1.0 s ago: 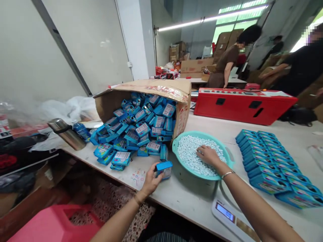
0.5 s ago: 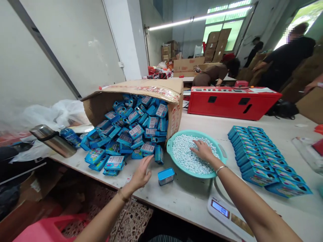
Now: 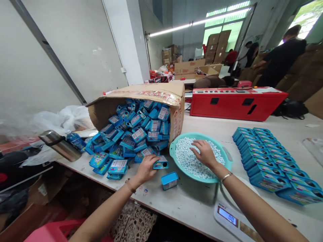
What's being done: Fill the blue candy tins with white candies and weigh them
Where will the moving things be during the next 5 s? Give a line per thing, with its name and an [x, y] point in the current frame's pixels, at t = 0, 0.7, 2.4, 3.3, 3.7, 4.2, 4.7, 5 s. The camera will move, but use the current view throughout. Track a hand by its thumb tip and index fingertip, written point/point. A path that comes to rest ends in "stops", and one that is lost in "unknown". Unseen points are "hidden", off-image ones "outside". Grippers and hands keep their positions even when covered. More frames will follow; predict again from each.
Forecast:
blue candy tin: [170, 181] [178, 180] [192, 152] [195, 152] [193, 152] [184, 148] [190, 153] [196, 152]
blue candy tin: [160, 164] [155, 178] [192, 145] [195, 146] [194, 146] [181, 138] [189, 147] [195, 146]
left hand: [156, 168]/[161, 160] [156, 180]/[153, 173] [190, 155]/[189, 139] [194, 157]/[192, 144] [194, 156]/[191, 144] [183, 148]/[178, 137] [189, 157]/[187, 143] [196, 158]/[193, 144]
right hand: [190, 148]/[189, 145] [184, 187]/[185, 176] [204, 140]/[205, 143] [202, 130]/[198, 136] [202, 128]/[197, 133] [188, 169]/[188, 154] [201, 140]/[203, 142] [206, 133]/[205, 136]

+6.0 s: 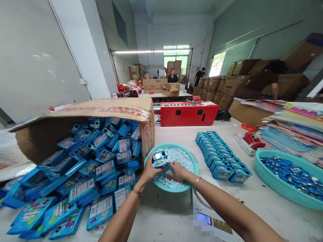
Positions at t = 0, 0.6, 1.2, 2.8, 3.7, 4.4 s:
blue candy tin: [161, 164] [171, 165] [168, 162] [166, 145] [166, 169] [177, 163]
blue candy tin: [159, 157] [169, 158] [167, 155] [161, 156] [167, 160] [171, 155]
left hand: [163, 169]/[158, 152] [169, 168]/[167, 157] [169, 167]/[163, 152] [161, 167]/[160, 152] [166, 174]/[167, 160] [170, 165]/[166, 148]

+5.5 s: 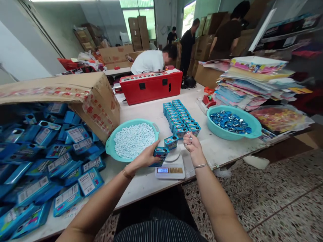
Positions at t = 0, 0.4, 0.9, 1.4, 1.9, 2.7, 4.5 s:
blue candy tin: [159, 156] [120, 168] [115, 163] stops
blue candy tin: [171, 143] [171, 143] [171, 143] [171, 143] [171, 143] [171, 143] [154, 130]
handful of white candies: [189, 140] [194, 140] [194, 134] [180, 128] [177, 128] [194, 133] hidden
left hand: [159, 160]/[163, 142] [129, 178]/[127, 170] [127, 179]/[117, 167] [155, 164]/[148, 151] [145, 166]/[140, 157] [140, 163]/[134, 153] [153, 132]/[150, 121]
right hand: [187, 132]/[190, 135] [192, 131]/[195, 134] [192, 125]/[195, 128] [182, 116]/[180, 121] [179, 118]/[178, 123] [193, 127]/[197, 132] [160, 104]/[158, 109]

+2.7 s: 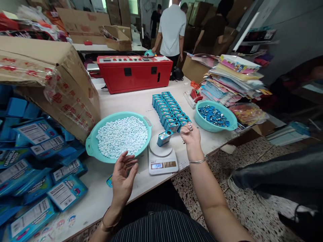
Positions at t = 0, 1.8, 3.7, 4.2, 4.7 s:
blue candy tin: [165, 138] [150, 125] [159, 134] [163, 140] [163, 140]
handful of white candies: [188, 128] hidden [182, 125] [192, 138] [191, 140]
left hand: [136, 164]/[127, 152] [149, 128]/[144, 114] [158, 137]/[158, 122] [160, 139]/[156, 120] [150, 140]/[146, 123]
right hand: [187, 122]/[191, 126] [158, 96]/[156, 102] [181, 121]/[183, 119] [191, 136]/[193, 132] [191, 136]/[193, 134]

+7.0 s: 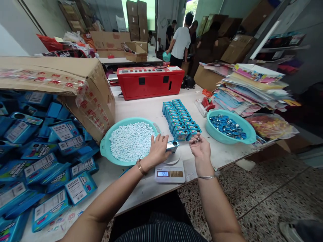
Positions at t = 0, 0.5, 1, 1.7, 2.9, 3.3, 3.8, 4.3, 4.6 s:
blue candy tin: [122, 180] [122, 180] [122, 180] [122, 180] [122, 180] [118, 182] [155, 160] [163, 152] [163, 152]
blue candy tin: [172, 147] [167, 145] [138, 134] [136, 133] [196, 136] stops
left hand: [169, 152]/[168, 137] [163, 148]/[164, 140] [134, 137]/[137, 134] [132, 136]/[136, 129] [141, 167]/[127, 149] [126, 182]/[123, 174] [159, 163]/[157, 154] [163, 164]/[158, 150] [133, 191]/[130, 182]
right hand: [196, 132]/[198, 134] [169, 117]/[168, 117] [146, 127]/[142, 128] [141, 129]/[142, 128] [203, 141]/[205, 144] [136, 142]/[138, 138] [136, 133]/[138, 135] [132, 128]/[133, 128] [133, 131]/[131, 130]

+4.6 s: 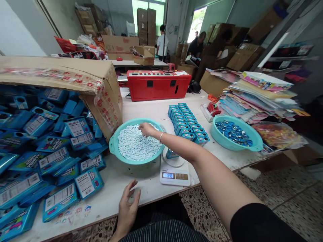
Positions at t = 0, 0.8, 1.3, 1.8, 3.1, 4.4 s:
left hand: [139, 190]/[135, 181] [136, 191]/[133, 183] [142, 187]/[139, 181] [145, 187]/[142, 180] [145, 187]/[142, 180] [143, 188]/[140, 181]
right hand: [140, 131]/[139, 130] [145, 121]/[144, 123] [183, 123]/[183, 126] [188, 129]/[187, 134] [189, 129]/[188, 135] [145, 138]/[146, 140]

